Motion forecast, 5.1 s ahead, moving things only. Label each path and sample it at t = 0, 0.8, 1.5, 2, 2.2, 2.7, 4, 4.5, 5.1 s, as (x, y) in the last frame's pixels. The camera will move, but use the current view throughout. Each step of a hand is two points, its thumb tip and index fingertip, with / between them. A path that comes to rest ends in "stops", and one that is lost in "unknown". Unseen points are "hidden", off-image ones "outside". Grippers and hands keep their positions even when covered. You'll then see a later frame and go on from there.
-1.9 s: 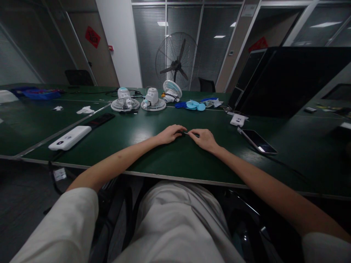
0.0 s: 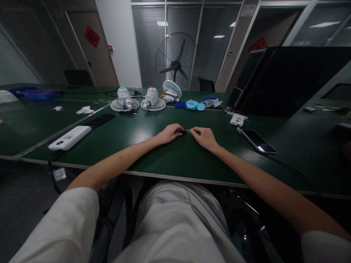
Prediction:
small black plastic part: (181, 132) (182, 131) (182, 132) (121, 120) stops
left hand: (182, 135)/(184, 132) (184, 135)/(184, 132) (180, 135)/(183, 133) (122, 123)/(122, 121) (122, 122)/(123, 120) (113, 122)/(115, 121) (120, 116)/(118, 115) (123, 119)/(121, 119) (123, 120)/(122, 119)

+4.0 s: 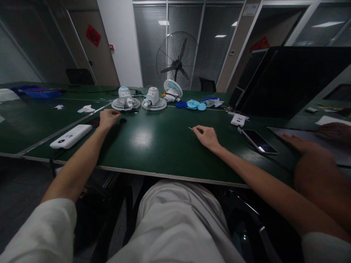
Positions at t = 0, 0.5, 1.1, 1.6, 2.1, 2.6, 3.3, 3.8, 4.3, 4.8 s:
small black plastic part: (123, 121) (123, 121) (123, 121) (123, 121) (123, 121) (124, 121) (167, 128) (183, 132) stops
left hand: (121, 115)/(119, 115) (124, 118)/(122, 118) (124, 119)/(123, 119) (124, 120)/(123, 119) (123, 120)/(123, 119) (124, 121)/(124, 120) (167, 129)/(168, 129) (183, 134)/(187, 132) stops

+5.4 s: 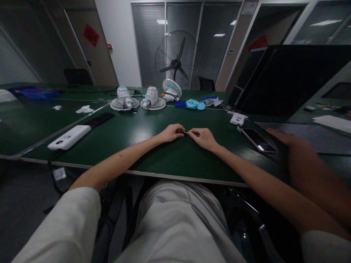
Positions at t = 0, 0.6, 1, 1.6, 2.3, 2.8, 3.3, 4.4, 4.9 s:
thin metal hand tool: (189, 133) (192, 129) (194, 128) (193, 129) stops
small black plastic part: (181, 132) (183, 133) (186, 133) (131, 119) (118, 119) (120, 117) (123, 119) stops
left hand: (184, 136)/(185, 133) (184, 136)/(185, 133) (186, 137)/(188, 135) (132, 122)/(132, 119) (117, 121)/(117, 118) (120, 121)/(119, 117) (118, 121)/(119, 120) (117, 116)/(115, 116) unknown

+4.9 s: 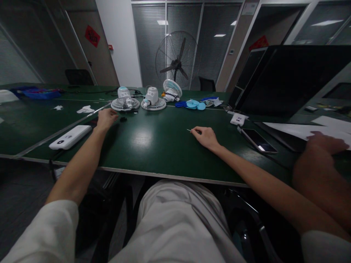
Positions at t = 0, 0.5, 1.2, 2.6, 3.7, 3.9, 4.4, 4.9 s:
thin metal hand tool: (192, 131) (192, 131) (192, 131) (189, 132) (186, 135) (186, 136) (187, 134) (190, 130)
small black plastic part: (123, 119) (123, 119) (124, 120) (163, 127) (175, 135) stops
right hand: (192, 131)/(191, 133) (192, 131)/(191, 133) (192, 131)/(191, 133) (190, 133)/(188, 134) (188, 136)/(185, 136) (188, 137)/(185, 136) (188, 135)/(185, 135) (190, 131)/(188, 131)

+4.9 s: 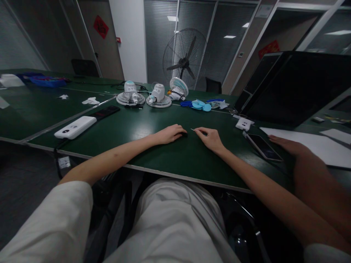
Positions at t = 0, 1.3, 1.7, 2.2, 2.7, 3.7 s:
thin metal hand tool: (196, 131) (201, 127) stops
small black plastic part: (183, 134) (187, 123) (176, 119) (193, 130) (184, 131) (126, 115)
left hand: (181, 136)/(188, 134) (186, 127)/(188, 126) (176, 121)/(177, 120) (193, 133)/(194, 130) (182, 135)/(184, 134) (123, 116)/(127, 114)
right hand: (196, 131)/(194, 131) (201, 127)/(199, 129) stops

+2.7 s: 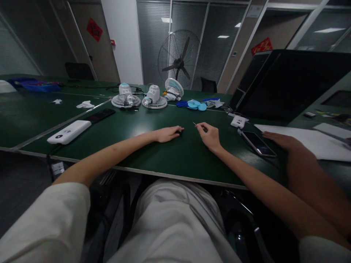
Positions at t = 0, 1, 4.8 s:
thin metal hand tool: (197, 126) (196, 127) (192, 132)
small black plastic part: (180, 131) (121, 117) (138, 119)
left hand: (177, 135)/(180, 134) (118, 118)/(123, 116) (142, 120)/(141, 121)
right hand: (198, 126)/(196, 127) (197, 127)/(195, 129) (192, 132)/(191, 134)

